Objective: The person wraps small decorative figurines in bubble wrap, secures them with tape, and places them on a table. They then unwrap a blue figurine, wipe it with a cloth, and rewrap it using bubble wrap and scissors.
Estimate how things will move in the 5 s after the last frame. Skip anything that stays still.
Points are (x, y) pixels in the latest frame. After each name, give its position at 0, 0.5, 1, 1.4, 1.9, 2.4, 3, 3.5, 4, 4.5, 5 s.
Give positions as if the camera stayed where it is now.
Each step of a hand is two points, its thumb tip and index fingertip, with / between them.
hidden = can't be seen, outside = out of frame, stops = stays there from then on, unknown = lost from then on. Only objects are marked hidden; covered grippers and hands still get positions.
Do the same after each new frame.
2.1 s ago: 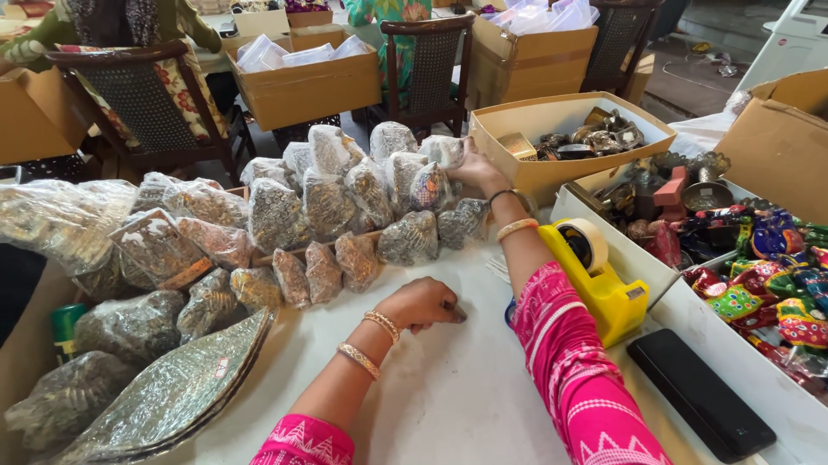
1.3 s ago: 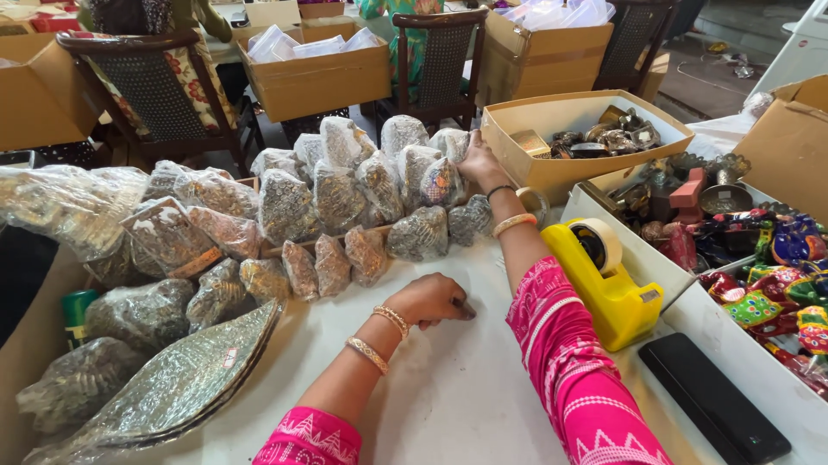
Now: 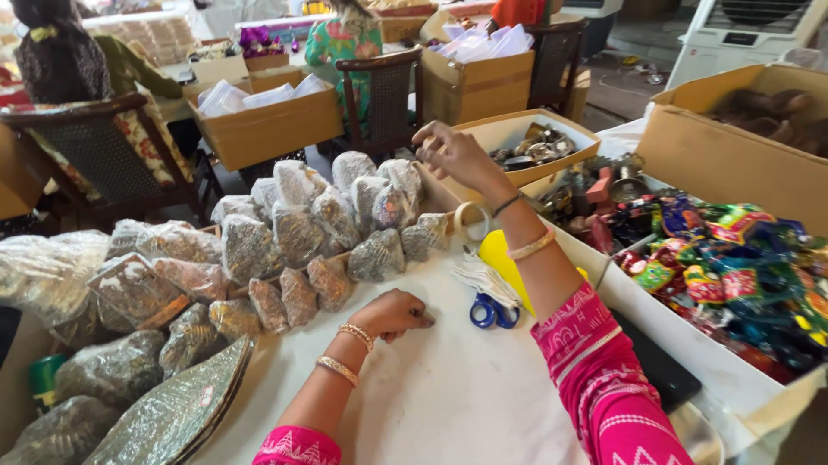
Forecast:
blue painted animal figurine: hidden hidden hidden hidden hidden (744, 263) (449, 287) (416, 345) (395, 334) (380, 328) (371, 328)
white wiping cloth: (481, 276) (481, 276) (481, 276) (481, 276) (481, 276) (481, 276) hidden hidden hidden (393, 305) (368, 297)
left hand: (432, 324)/(408, 329) (439, 346)/(433, 335) (438, 397)/(426, 353) (460, 431)/(454, 374) (463, 437)/(458, 379) (465, 436)/(458, 378) outside outside (408, 379)/(413, 352) (376, 336)/(351, 324) (377, 329)/(366, 309)
right hand: (420, 149)/(420, 138) (495, 195)/(494, 180) (644, 186)/(658, 178) (682, 219)/(705, 203) (726, 265)/(740, 251) (723, 273)/(744, 242) (452, 306)/(442, 279) (444, 296)/(446, 279) (418, 294)/(413, 287) (388, 310)/(391, 307) (382, 320)/(377, 310)

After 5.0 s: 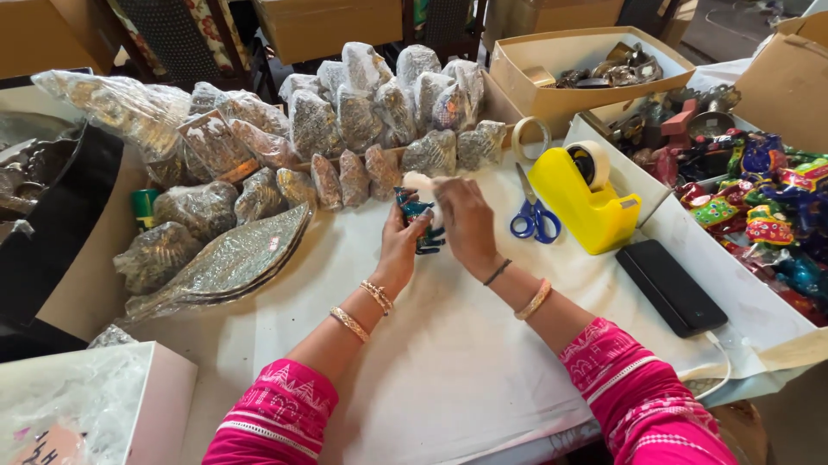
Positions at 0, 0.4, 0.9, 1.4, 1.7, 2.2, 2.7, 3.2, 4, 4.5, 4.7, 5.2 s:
blue painted animal figurine: (418, 220) (435, 227) (411, 209) (391, 203) (396, 197) (390, 197) (398, 202) (435, 243) (444, 212) (408, 218) (400, 231) (393, 234)
white wiping cloth: (422, 187) (433, 193) (444, 208) (440, 204) (433, 218) (424, 221) (412, 244) (449, 220) (472, 206) (478, 183) (477, 183) (486, 185)
left hand: (427, 215)/(419, 198) (444, 235)/(434, 214) (429, 210)/(416, 197) (405, 194)/(394, 186) (404, 188)/(393, 176) (398, 187)/(390, 178) (401, 193)/(398, 200) (446, 232)/(443, 216) (456, 214)/(446, 207) (413, 197)/(411, 197) (407, 209)/(405, 211) (414, 207)/(407, 200)
right hand: (438, 198)/(434, 190) (449, 198)/(432, 179) (434, 212)/(433, 191) (442, 212)/(429, 202) (427, 227)/(416, 219) (434, 225)/(426, 222) (416, 245)/(416, 230) (450, 201)/(444, 204) (469, 207)/(452, 217) (477, 180)/(484, 174) (475, 195)/(480, 175) (430, 217)/(427, 198)

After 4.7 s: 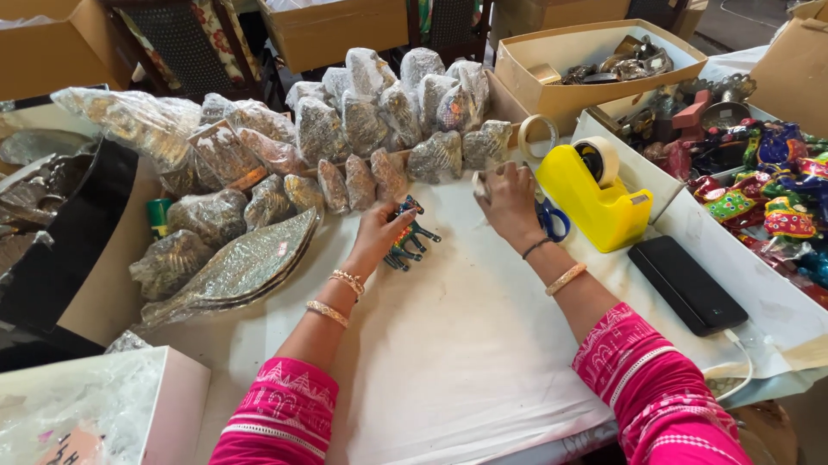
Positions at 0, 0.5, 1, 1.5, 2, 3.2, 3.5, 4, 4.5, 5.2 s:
white wiping cloth: (481, 185) (497, 190) stops
clear bubble wrap piece: hidden hidden hidden (141, 352) (91, 333) (310, 242) (389, 149) (410, 133) (408, 143) (419, 152)
left hand: (411, 212)/(411, 215) (418, 210)/(411, 203) (289, 207)/(281, 206) (133, 367)/(121, 354) (66, 343)/(68, 346) (301, 188)/(287, 167) (383, 173)/(380, 148) (390, 152)/(383, 148) (382, 148)/(378, 147) (397, 163)/(399, 150)
right hand: (477, 196)/(482, 176) (435, 220)/(433, 201) (433, 225)/(426, 207) (434, 220)/(430, 204) (387, 204)/(380, 188) (331, 223)/(323, 217) (401, 130)/(397, 113) (440, 109)/(443, 101) (429, 117)/(431, 119) (449, 122)/(455, 108)

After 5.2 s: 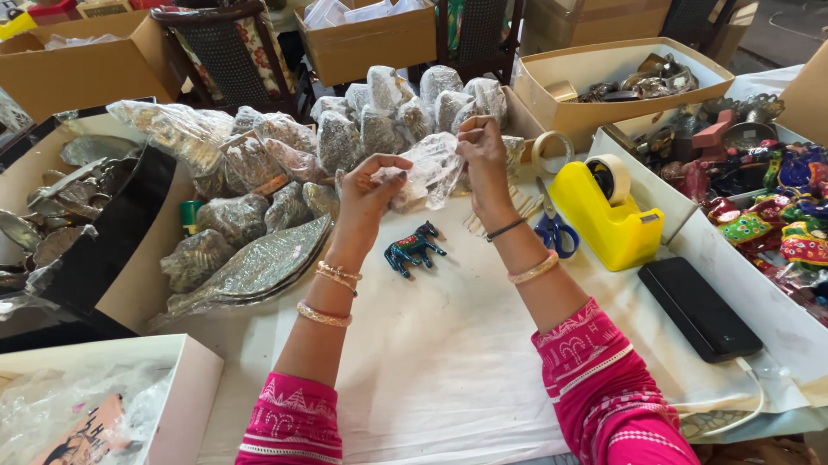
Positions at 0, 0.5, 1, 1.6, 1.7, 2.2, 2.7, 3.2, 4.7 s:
clear bubble wrap piece: (427, 171) (392, 171) (401, 185) (404, 193) (410, 191) (402, 207) (400, 204) (389, 198) (393, 195)
left hand: (404, 181)/(407, 168) (374, 163)/(377, 154) (379, 164)/(377, 159) (383, 168)/(380, 160) (397, 178)/(388, 159) (373, 175)/(370, 165) (371, 169)/(368, 172) (353, 159)/(347, 162) (393, 170)/(392, 171)
right hand: (457, 141)/(464, 128) (403, 186)/(395, 170) (417, 178)/(412, 162) (411, 177)/(411, 171) (411, 178)/(411, 171) (416, 178)/(410, 173) (410, 190)/(402, 177) (417, 178)/(413, 164) (396, 180)/(408, 173)

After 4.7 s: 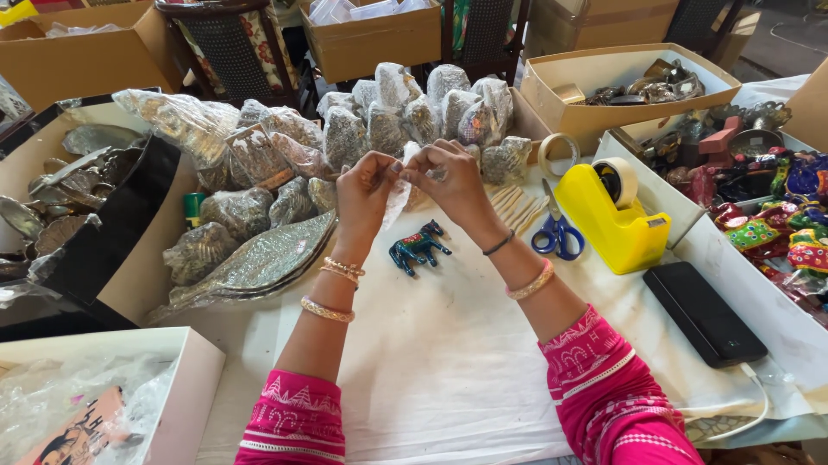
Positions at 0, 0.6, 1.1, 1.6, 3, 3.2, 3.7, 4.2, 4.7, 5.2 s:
clear bubble wrap piece: (399, 191) (399, 212) (369, 191) (415, 218) (416, 185) (413, 193) (431, 232) (426, 240) (434, 236) (436, 238)
left hand: (399, 166)/(398, 168) (369, 156)/(374, 159) (322, 133)/(321, 136) (365, 151)/(373, 150) (374, 164)/(370, 173) (368, 162)/(367, 171) (402, 201)/(401, 202) (393, 199)/(393, 200) (396, 203)/(397, 191) (411, 193)/(403, 180)
right hand: (402, 176)/(414, 170) (409, 184)/(418, 179) (429, 159)/(425, 177) (400, 184)/(406, 175) (447, 141)/(443, 162) (443, 150)/(446, 169) (462, 177)/(457, 169) (419, 204)/(422, 203) (418, 201)/(428, 195) (410, 194)/(408, 183)

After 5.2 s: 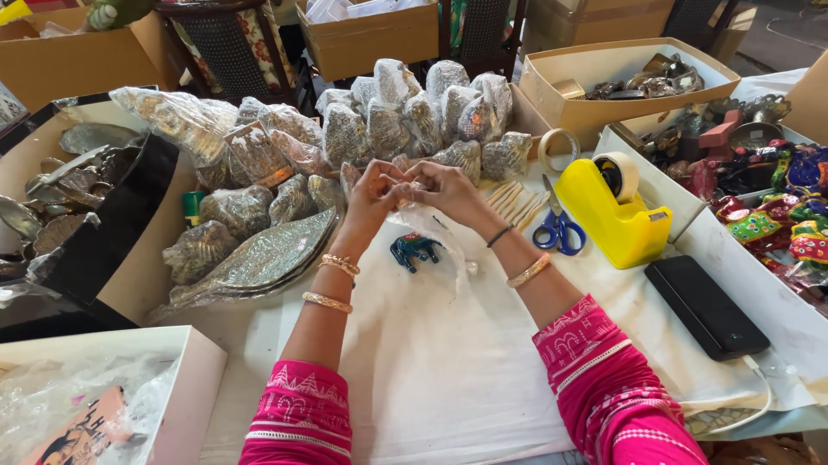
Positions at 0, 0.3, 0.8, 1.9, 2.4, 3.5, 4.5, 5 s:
blue-handled scissors: (556, 222) (556, 222) (556, 222) (559, 219) (558, 218) (572, 189) (492, 224) (492, 233)
left hand: (409, 190)/(401, 178) (411, 204)/(404, 188) (415, 210)/(406, 202) (401, 233)/(418, 210) (407, 211)/(402, 170) (404, 201)/(404, 192) (406, 216)/(409, 191) (417, 239)/(432, 206)
right hand: (408, 192)/(406, 181) (412, 183)/(416, 182) (427, 175)/(429, 182) (560, 256)/(572, 236) (546, 235)/(562, 203) (565, 218)/(586, 181) (498, 254)/(506, 218) (494, 267)/(497, 230)

